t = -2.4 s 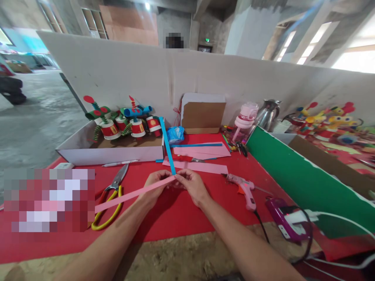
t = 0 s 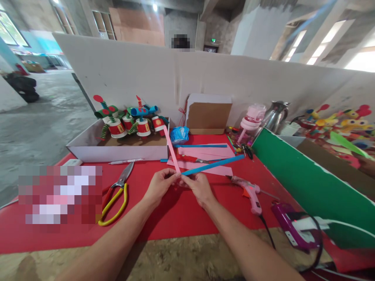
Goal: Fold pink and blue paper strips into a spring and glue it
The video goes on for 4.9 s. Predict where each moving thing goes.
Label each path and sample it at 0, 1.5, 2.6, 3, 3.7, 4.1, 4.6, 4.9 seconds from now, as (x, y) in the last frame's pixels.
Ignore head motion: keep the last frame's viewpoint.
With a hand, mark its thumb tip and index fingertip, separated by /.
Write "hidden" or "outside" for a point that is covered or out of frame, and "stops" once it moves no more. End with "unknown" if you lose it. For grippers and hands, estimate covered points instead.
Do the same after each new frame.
right hand: (179, 175)/(181, 178) (181, 175)/(181, 177) (183, 172)/(184, 175) (183, 173)/(184, 173) (181, 174)/(181, 175) (184, 170)/(185, 172) (181, 174)/(180, 175) (181, 173)/(180, 177)

